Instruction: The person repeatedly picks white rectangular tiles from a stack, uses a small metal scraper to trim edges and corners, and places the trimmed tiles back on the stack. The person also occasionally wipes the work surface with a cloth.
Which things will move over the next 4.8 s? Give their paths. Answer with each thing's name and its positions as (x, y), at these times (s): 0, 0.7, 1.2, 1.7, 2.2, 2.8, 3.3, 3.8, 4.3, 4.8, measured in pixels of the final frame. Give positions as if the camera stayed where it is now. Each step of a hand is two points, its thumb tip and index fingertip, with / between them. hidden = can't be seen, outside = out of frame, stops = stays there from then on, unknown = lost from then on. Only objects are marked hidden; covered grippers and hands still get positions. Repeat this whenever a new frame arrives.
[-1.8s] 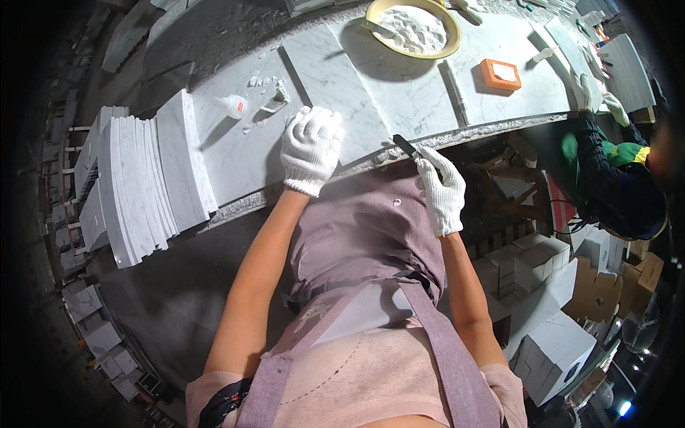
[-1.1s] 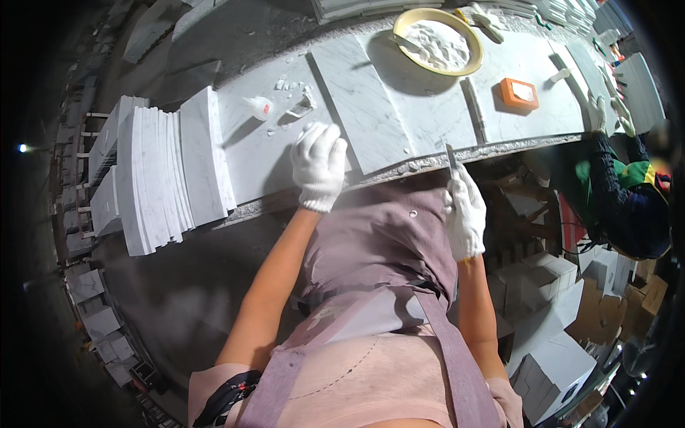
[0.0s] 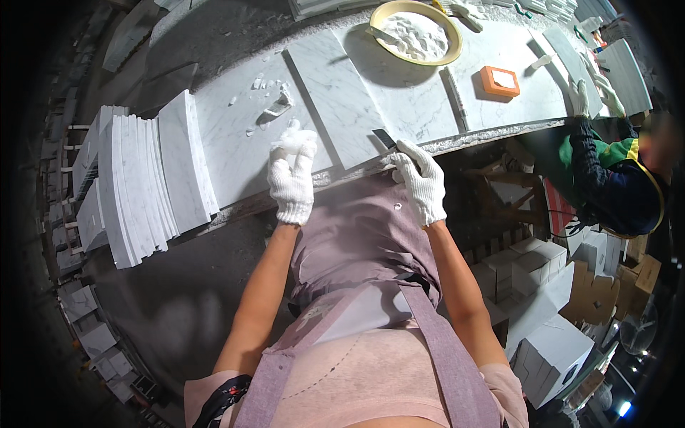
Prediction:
flat metal scraper blade: (386, 140) (406, 132) (422, 174) stops
small white plastic glue bottle: (291, 137) (323, 147) (352, 132) (355, 134) (361, 136) stops
left hand: (308, 143)/(304, 136) (334, 151)/(320, 130) (330, 141)/(344, 120) (335, 140)/(347, 128) (341, 138)/(350, 131) stops
right hand: (398, 157)/(399, 143) (417, 152)/(418, 141) (428, 194)/(421, 186) (429, 188)/(426, 182) stops

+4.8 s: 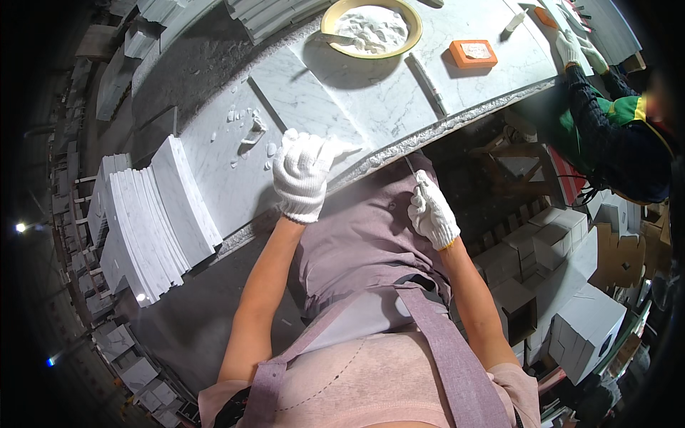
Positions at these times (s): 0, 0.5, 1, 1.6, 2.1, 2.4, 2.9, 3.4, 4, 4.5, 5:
flat metal scraper blade: (411, 167) (411, 168) (412, 167) (412, 168) (413, 169) (413, 169) (388, 171) (295, 154) (298, 212) (293, 202) (290, 205)
small white plastic glue bottle: (337, 148) (338, 148) (334, 147) (216, 146) stops
flat metal scraper blade: (338, 40) (338, 40) (338, 40) (338, 40) (338, 40) (338, 40) (338, 40) (338, 40) (315, 113) (297, 184) (292, 190)
left hand: (319, 155)/(328, 142) (316, 155)/(325, 142) (312, 158)/(321, 142) (222, 141)/(211, 140) (228, 148)/(207, 146) (322, 207)/(301, 185) (400, 198)/(403, 190) (314, 176)/(323, 172) (296, 221)/(296, 210) (289, 217)/(294, 213) (284, 218)/(290, 216)
right hand: (422, 182)/(418, 176) (422, 182)/(418, 176) (424, 183)/(420, 176) (416, 175)/(411, 182) (430, 190)/(421, 175) (424, 194)/(430, 166) (406, 194)/(409, 175) (390, 142)/(390, 154) (331, 40)/(330, 32) (320, 177)/(325, 168) (303, 207)/(293, 187)

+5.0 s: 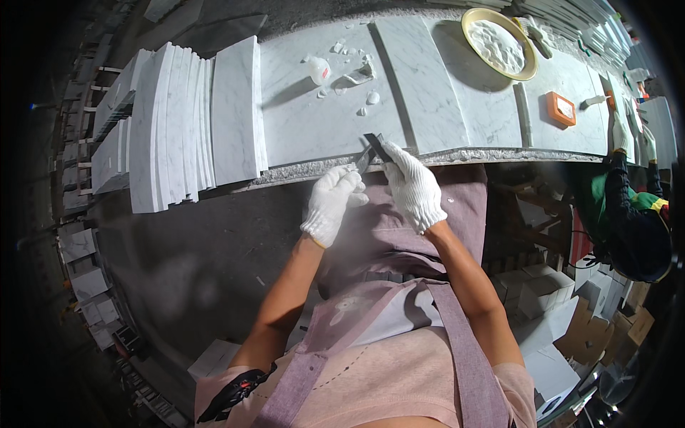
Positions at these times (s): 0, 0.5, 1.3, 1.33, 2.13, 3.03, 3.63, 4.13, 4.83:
flat metal scraper blade: (364, 160) (368, 152) (369, 151) (373, 145) (367, 156) (363, 158) (367, 154) (365, 155) (365, 148)
flat metal scraper blade: (378, 147) (352, 162) (369, 146) (362, 150) (367, 145) (368, 141) (370, 138) (373, 137) (376, 142)
left hand: (353, 171)/(357, 172) (353, 174)/(356, 176) (351, 172)/(353, 171) (351, 172)/(354, 172) (352, 168)/(353, 171) (357, 169)/(360, 171) (355, 166)/(357, 170) (355, 166)/(358, 167) (354, 163)/(351, 153)
right hand: (383, 167)/(379, 144) (360, 188)/(360, 172) (376, 177)/(371, 158) (375, 178)/(370, 158) (377, 173)/(372, 152) (374, 172)/(368, 153) (373, 178)/(375, 135) (383, 165)/(382, 144) (390, 163)/(392, 139)

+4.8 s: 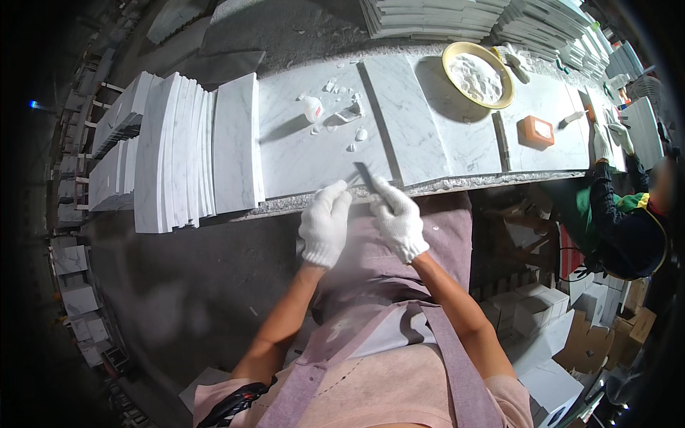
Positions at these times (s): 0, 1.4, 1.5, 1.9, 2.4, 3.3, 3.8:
flat metal scraper blade: (354, 181) (369, 179) (369, 178) (361, 177) (361, 171) hidden hidden
flat metal scraper blade: (365, 175) (369, 184) (383, 169) (396, 181) (395, 162) (480, 221) hidden
left hand: (345, 195)/(342, 185) (358, 193)/(357, 193) (362, 197)/(360, 195) (353, 196)/(354, 192) (348, 199)/(350, 190) (464, 72)/(457, 65) (418, 145)/(412, 150)
right hand: (378, 195)/(379, 172) (385, 191)/(377, 177) (393, 181)/(388, 166) (402, 198)/(406, 172) (401, 188)/(419, 160) (479, 242)/(487, 212) (461, 185)/(456, 170)

